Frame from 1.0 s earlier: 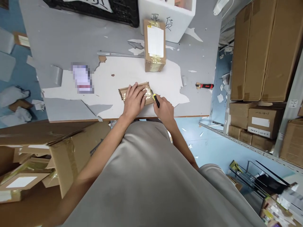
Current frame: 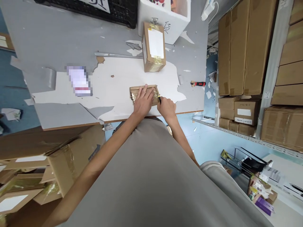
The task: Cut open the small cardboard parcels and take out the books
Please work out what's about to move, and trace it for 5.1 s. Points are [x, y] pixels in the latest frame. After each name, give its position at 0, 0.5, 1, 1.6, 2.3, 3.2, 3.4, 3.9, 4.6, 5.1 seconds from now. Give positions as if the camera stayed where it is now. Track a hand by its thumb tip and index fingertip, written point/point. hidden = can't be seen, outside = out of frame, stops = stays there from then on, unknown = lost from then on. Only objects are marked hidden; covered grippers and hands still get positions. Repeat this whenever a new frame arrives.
small taped cardboard parcel: [144, 95] [144, 94] [129, 95] [142, 99] [143, 99] [146, 101] [145, 100] [138, 101] [141, 100] [143, 101]
black and yellow utility knife: [160, 100] [159, 104] [161, 98] [161, 103] [137, 101] [170, 101] [174, 102] [168, 98] [154, 98] [152, 102]
left hand: [154, 96]/[157, 92] [154, 96]/[157, 92] [135, 103]/[131, 94] [130, 103]/[128, 101] [132, 104]/[128, 99] [133, 105]/[130, 99] [133, 104]/[130, 99] [126, 104]/[122, 100] [131, 105]/[128, 102] [134, 96]/[130, 94]
right hand: [161, 101]/[159, 101] [160, 108]/[159, 107] [160, 96]/[158, 97] [160, 99]/[159, 103] [139, 103]/[137, 101] [168, 102]/[164, 102] [171, 103]/[167, 103] [168, 99]/[164, 97] [156, 100]/[152, 94] [150, 103]/[149, 98]

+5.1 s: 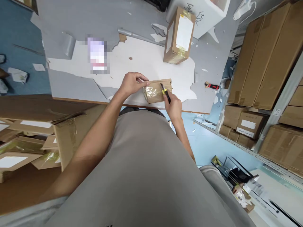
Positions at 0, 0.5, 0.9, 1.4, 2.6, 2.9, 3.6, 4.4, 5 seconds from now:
black and yellow utility knife: [166, 94] [150, 96] [149, 104] [163, 100] [174, 96] [173, 97] [173, 95] [176, 95] [172, 93]
left hand: [149, 84]/[146, 81] [150, 84]/[148, 82] [148, 83]/[148, 82] [144, 81]/[146, 79] [147, 101]/[146, 91] [148, 100]/[146, 89] [147, 103]/[145, 94] [154, 102]/[146, 79] [167, 95]/[171, 85]
right hand: [165, 95]/[164, 89] [151, 98]/[151, 94] [150, 104]/[151, 104] [162, 101]/[161, 98] [172, 96]/[170, 93] [171, 97]/[168, 93] [172, 97]/[170, 92] [175, 94]/[172, 92] [173, 96]/[171, 90]

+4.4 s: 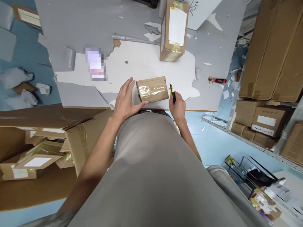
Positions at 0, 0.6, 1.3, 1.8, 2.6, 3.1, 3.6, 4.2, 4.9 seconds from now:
black and yellow utility knife: [173, 95] [168, 93] [169, 101] [180, 94] [179, 97] stops
left hand: [150, 104]/[139, 81] [163, 96]/[167, 84] [164, 102]/[167, 87] [158, 103]/[158, 87] [131, 95]/[128, 88] [142, 89]/[137, 90] [141, 93]/[138, 89] [141, 97]/[144, 85] [143, 94]/[141, 94]
right hand: [172, 94]/[170, 91] [169, 96]/[168, 89] [170, 104]/[169, 102] [180, 97]/[182, 92] [164, 88]/[162, 88] [167, 93]/[167, 87] [167, 88]/[168, 80] [166, 79]/[166, 77] [169, 92]/[170, 82]

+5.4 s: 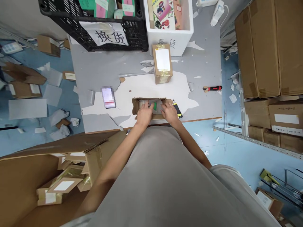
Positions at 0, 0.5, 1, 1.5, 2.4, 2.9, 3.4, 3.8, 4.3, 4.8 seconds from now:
white foam wrapping sheet: [155, 107] [153, 109] [181, 97] [178, 107] [188, 115] [188, 115] [188, 115] [188, 115] [188, 115] [191, 114]
small yellow and green book: [154, 106] [153, 105] [153, 105] [154, 106] [154, 106] [156, 83] [152, 89] [157, 90] outside outside
left hand: [148, 110]/[153, 104] [158, 110]/[160, 109] [151, 109]/[153, 106] [148, 111]/[149, 105] [145, 107]/[148, 106] [136, 86]/[133, 77] [134, 86]/[146, 84] [149, 98]/[146, 87] [143, 57]/[130, 40] [153, 104]/[150, 99]
right hand: [162, 109]/[160, 105] [159, 113]/[157, 106] [195, 97]/[195, 92] [189, 101]/[194, 91] [157, 110]/[157, 102] [155, 94]/[157, 92] [144, 108]/[141, 102] [157, 98]/[160, 96] [183, 73]/[190, 65] [180, 116]/[181, 116]

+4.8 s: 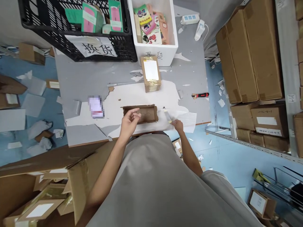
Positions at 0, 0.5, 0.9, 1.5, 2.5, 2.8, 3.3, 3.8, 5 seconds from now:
small taped cardboard parcel: [141, 115] [141, 115] [141, 115] [141, 115] [145, 115] [145, 130] [158, 161] outside hidden
white foam wrapping sheet: [182, 120] [162, 119] [139, 120] [134, 121] [142, 116] [143, 130] [157, 164] outside hidden
left hand: [142, 114]/[139, 109] [161, 131]/[162, 117] [130, 114]/[128, 111] [138, 128]/[137, 128] [128, 116]/[131, 116] [130, 125]/[134, 126] [153, 148]/[153, 146] [185, 226]/[184, 216] [147, 139]/[149, 133]
right hand: [172, 123]/[173, 123] [164, 123]/[166, 124] [140, 130]/[151, 106] [139, 118]/[137, 113] [155, 113]/[153, 115] unknown

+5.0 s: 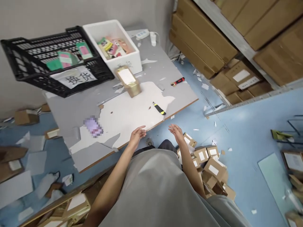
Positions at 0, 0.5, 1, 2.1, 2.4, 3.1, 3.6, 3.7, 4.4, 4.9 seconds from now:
small cardboard parcel with white labels: [128, 81] [128, 81] [130, 91] [134, 121] [136, 118] [137, 115] [140, 120] [141, 121] [136, 111] [137, 108]
left hand: [144, 129]/[145, 126] [128, 96]/[123, 94] [129, 100]/[122, 98] [125, 133]/[124, 129] [124, 128]/[124, 126] [126, 125]/[124, 123] [127, 127]/[125, 127] [131, 130]/[127, 127] [128, 119]/[126, 120] [133, 119]/[126, 116]
right hand: [172, 124]/[171, 125] [141, 89]/[142, 89] [137, 95]/[137, 96] [145, 121]/[145, 119] [145, 116]/[147, 114] [147, 112]/[148, 111] [153, 115]/[152, 114] [153, 118]/[151, 115] [148, 110]/[148, 109] [149, 107]/[149, 105]

